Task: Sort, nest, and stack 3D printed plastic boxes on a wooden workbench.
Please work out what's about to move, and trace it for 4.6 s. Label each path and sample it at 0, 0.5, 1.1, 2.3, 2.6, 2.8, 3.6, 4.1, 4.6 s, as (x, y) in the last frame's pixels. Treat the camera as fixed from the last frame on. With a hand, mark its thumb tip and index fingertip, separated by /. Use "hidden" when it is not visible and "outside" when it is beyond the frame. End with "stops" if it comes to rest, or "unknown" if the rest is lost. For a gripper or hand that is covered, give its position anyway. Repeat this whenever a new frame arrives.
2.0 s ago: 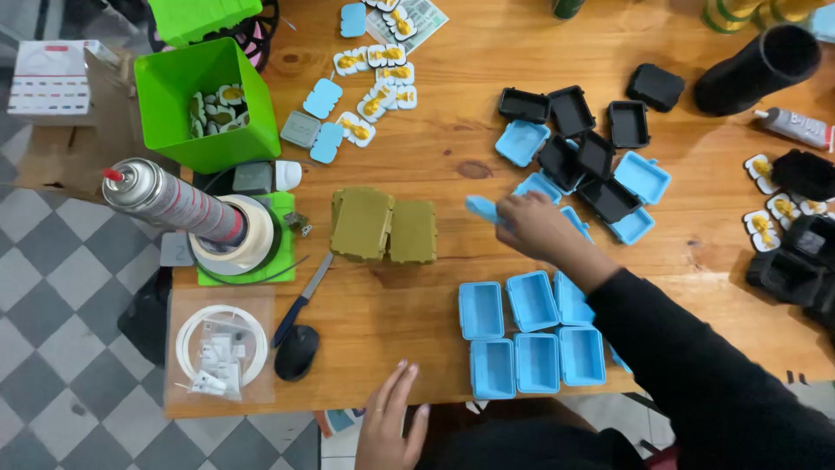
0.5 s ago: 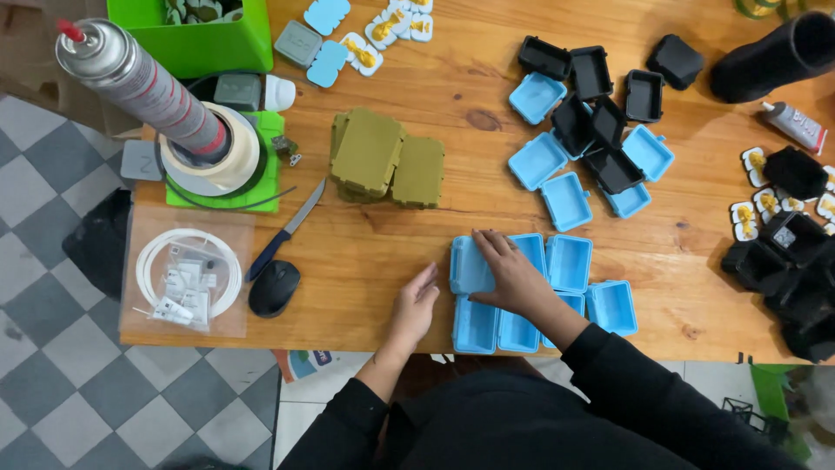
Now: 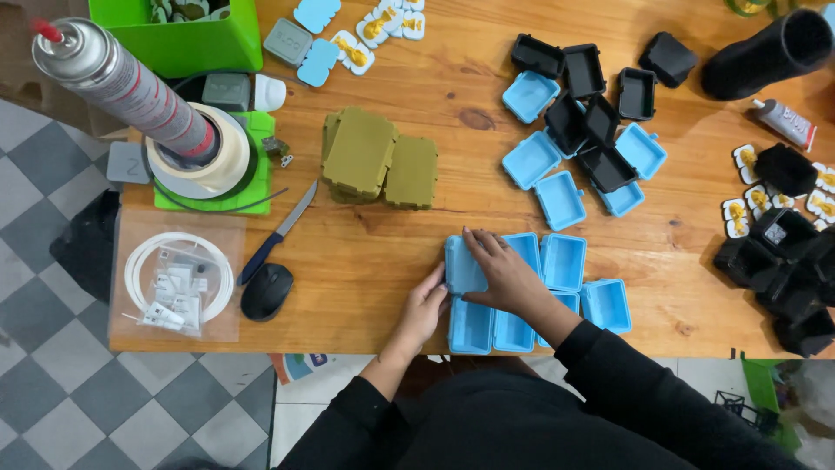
light blue box base: (463, 266) (466, 268) (469, 264) (476, 269) (472, 267) (424, 257) (360, 247) stops
light blue box lid: (467, 264) (470, 264) (470, 260) (477, 263) (472, 262) (425, 251) (359, 244) stops
light blue box base: (471, 326) (471, 326) (471, 326) (471, 326) (471, 326) (471, 326) (472, 326) (434, 310) (420, 310)
light blue box lid: (532, 159) (532, 159) (532, 159) (532, 159) (532, 159) (532, 159) (532, 159) (527, 209) (467, 292)
light blue box base: (561, 313) (561, 313) (561, 313) (561, 313) (561, 313) (572, 329) (562, 332) stops
left hand: (445, 287)/(444, 259) (451, 285)/(448, 260) (469, 282)/(450, 279) (456, 277)/(436, 244) (490, 297)/(494, 247) (439, 286)/(443, 239) (456, 328)/(431, 326) (426, 310)/(405, 311) (478, 324)/(470, 309)
right hand: (466, 298)/(463, 229) (467, 296)/(463, 229) (473, 305)/(469, 232) (541, 241)/(544, 237) (580, 318)/(583, 312) (547, 331)/(551, 319) (528, 210)/(549, 194) (567, 215)/(561, 219) (473, 335)/(500, 260)

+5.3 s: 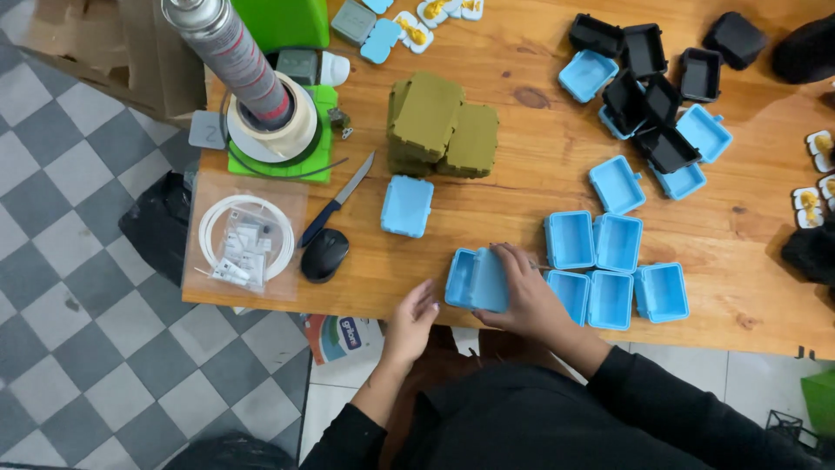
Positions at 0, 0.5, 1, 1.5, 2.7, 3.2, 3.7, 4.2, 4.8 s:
light blue box base: (465, 279) (466, 283) (464, 282) (466, 283) (486, 302) (476, 269) (415, 216) stops
light blue box lid: (491, 279) (470, 279) (468, 278) (468, 278) (485, 295) (478, 261) (416, 213) stops
light blue box base: (570, 239) (570, 239) (570, 239) (570, 239) (570, 239) (570, 239) (570, 239) (519, 239) (517, 268)
light blue box lid: (616, 184) (616, 184) (616, 184) (616, 184) (616, 184) (616, 184) (616, 184) (616, 184) (584, 230)
left hand: (436, 308)/(428, 278) (447, 308)/(443, 278) (447, 305)/(444, 277) (455, 302)/(449, 277) (463, 306)/(460, 295) (462, 282)/(456, 255) (402, 228)/(380, 194) (519, 266)/(515, 243) (538, 304)/(522, 253)
right hand: (474, 317)/(490, 245) (456, 314)/(465, 246) (454, 313)/(467, 248) (455, 315)/(464, 247) (428, 267)/(439, 268) (493, 279)/(494, 260) (505, 244)/(530, 205) (601, 213)/(605, 201) (609, 248)/(611, 246)

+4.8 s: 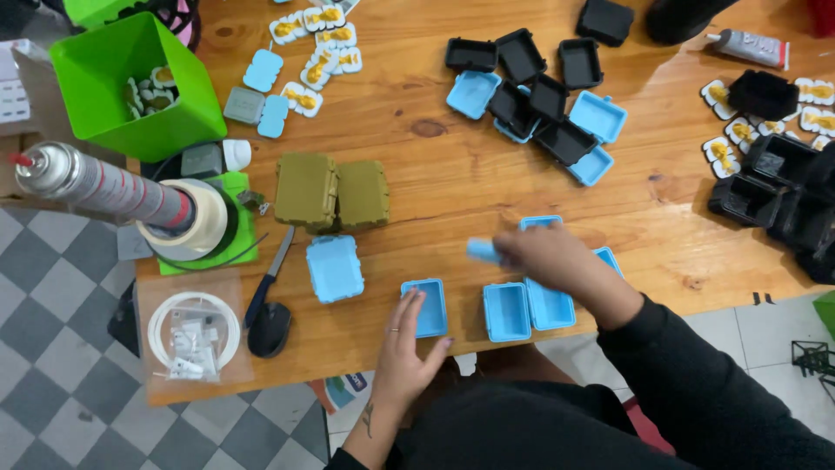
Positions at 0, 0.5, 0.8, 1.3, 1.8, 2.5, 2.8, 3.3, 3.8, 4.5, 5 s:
light blue box base: (424, 308) (408, 306) (404, 312) (404, 313) (405, 318) (418, 332) (422, 333) (405, 325) (403, 327) (409, 310) (321, 274)
light blue box lid: (485, 251) (438, 312) (425, 311) (406, 309) (405, 312) (415, 328) (419, 329) (403, 321) (401, 323) (402, 307) (320, 273)
left hand: (449, 339)/(422, 293) (436, 315)/(441, 311) (377, 329)/(371, 306) (396, 331)/(389, 304) (406, 328)/(392, 303) (411, 340)/(401, 319) (418, 338)/(404, 314) (334, 376)/(336, 361) (343, 377)/(348, 364) (400, 337)/(385, 290) (309, 281)/(294, 274)
right hand: (509, 263)/(512, 260) (437, 361)/(422, 275) (422, 350)/(412, 275) (412, 344)/(393, 278) (419, 347)/(393, 284) (379, 308)/(381, 296) (378, 308)/(382, 297) (361, 358)/(363, 346) (359, 362)/(365, 343) (422, 341)/(399, 268) (391, 309)/(387, 274)

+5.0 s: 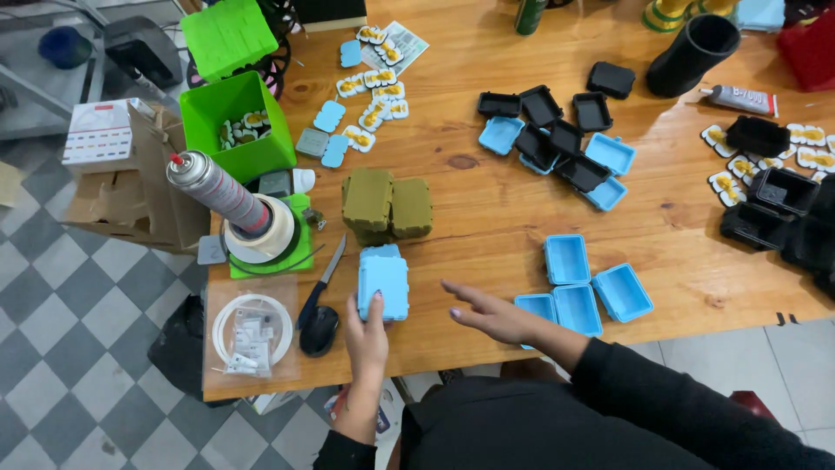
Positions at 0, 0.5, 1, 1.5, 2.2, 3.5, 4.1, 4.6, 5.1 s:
light blue box base: (384, 289) (375, 272) (378, 280) stops
light blue box lid: (384, 286) (374, 269) (375, 278) stops
light blue box base: (566, 260) (566, 260) (566, 260) (562, 265) (492, 298) (468, 315) (465, 318) (465, 319) (473, 322)
light blue box lid: (607, 193) (607, 193) (607, 193) (607, 193) (626, 198) (489, 314) (471, 315) stops
black box lid: (582, 172) (582, 172) (582, 172) (582, 172) (599, 178) (584, 181) stops
left hand: (377, 290)/(360, 288) (375, 266)/(355, 260) (351, 319)/(317, 293) (530, 290)/(519, 263) (471, 296)/(466, 277) (456, 329)/(452, 315) (453, 329)/(449, 314) (470, 332)/(455, 318) (470, 332)/(457, 321)
right hand: (450, 312)/(443, 285) (384, 245)/(401, 249) (503, 285)/(522, 256) (564, 269)/(558, 250) (626, 219)/(631, 206) (491, 347)/(472, 287) (474, 346)/(451, 289) (478, 349)/(452, 294) (450, 300)/(452, 296)

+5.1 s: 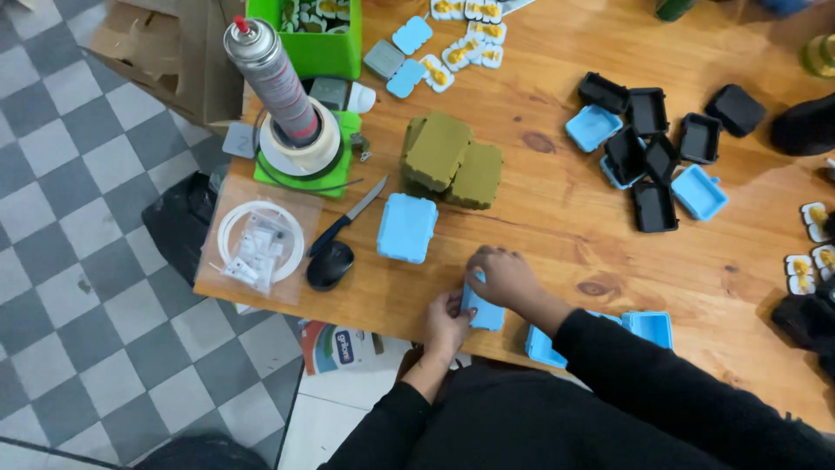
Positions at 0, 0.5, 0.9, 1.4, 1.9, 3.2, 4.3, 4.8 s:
light blue box base: (483, 305) (482, 310) (481, 304) (516, 306) (403, 232) (414, 227) stops
light blue box lid: (484, 300) (483, 304) (481, 299) (519, 300) (405, 230) (413, 225) stops
light blue box base: (547, 346) (547, 346) (547, 346) (547, 346) (547, 346) (553, 344) (550, 311) (560, 303)
light blue box lid: (698, 192) (698, 192) (698, 192) (698, 192) (698, 192) (698, 192) (778, 255) (592, 315)
light blue box base: (648, 330) (648, 330) (648, 330) (648, 330) (648, 330) (641, 347) (645, 328) (645, 328)
left hand: (474, 312)/(464, 296) (469, 318)/(468, 301) (469, 314)/(463, 288) (505, 322)/(494, 292) (395, 250)/(378, 236) (538, 340)/(527, 344) (533, 307)/(524, 313) (590, 322)/(587, 318)
right hand: (470, 278)/(472, 272) (437, 262)/(443, 259) (492, 249)/(496, 239) (503, 297)/(525, 284) (518, 290)/(514, 262) (618, 369)/(630, 352) (815, 253)/(802, 253) (603, 330)/(602, 276)

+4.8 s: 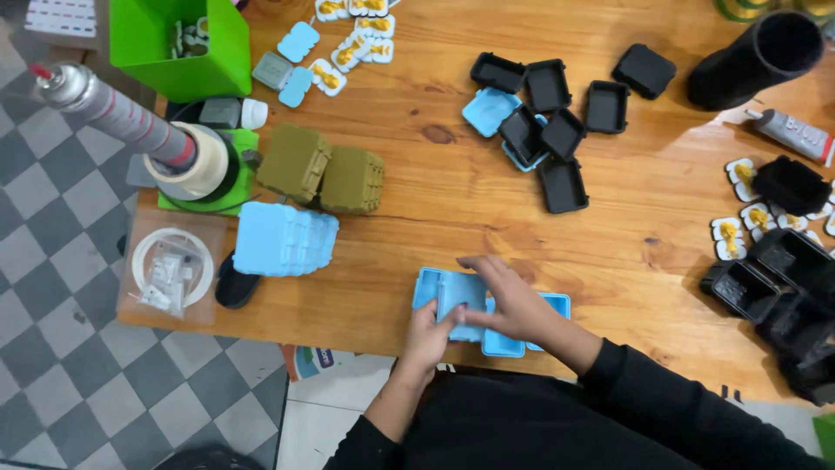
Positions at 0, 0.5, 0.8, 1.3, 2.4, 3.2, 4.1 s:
light blue box base: (432, 294) (421, 293) (429, 294) (434, 293) (435, 309) (370, 260) (359, 251)
light blue box lid: (461, 304) (445, 294) (438, 289) (440, 289) (437, 305) (371, 256) (358, 248)
black box lid: (523, 134) (523, 134) (523, 134) (523, 134) (523, 134) (523, 134) (617, 134)
black box lid: (562, 133) (562, 133) (562, 133) (562, 133) (562, 133) (562, 133) (666, 141)
left hand: (465, 310)/(465, 307) (396, 305)/(393, 289) (410, 307)/(410, 288) (431, 310)/(422, 289) (425, 312)/(421, 300) (394, 299)/(383, 259) (505, 159)/(509, 144)
right hand: (458, 319)/(459, 264) (441, 328)/(442, 264) (432, 321)/(435, 260) (433, 318)/(433, 257) (378, 270)/(396, 262) (438, 207)/(434, 204) (604, 144)/(620, 149)

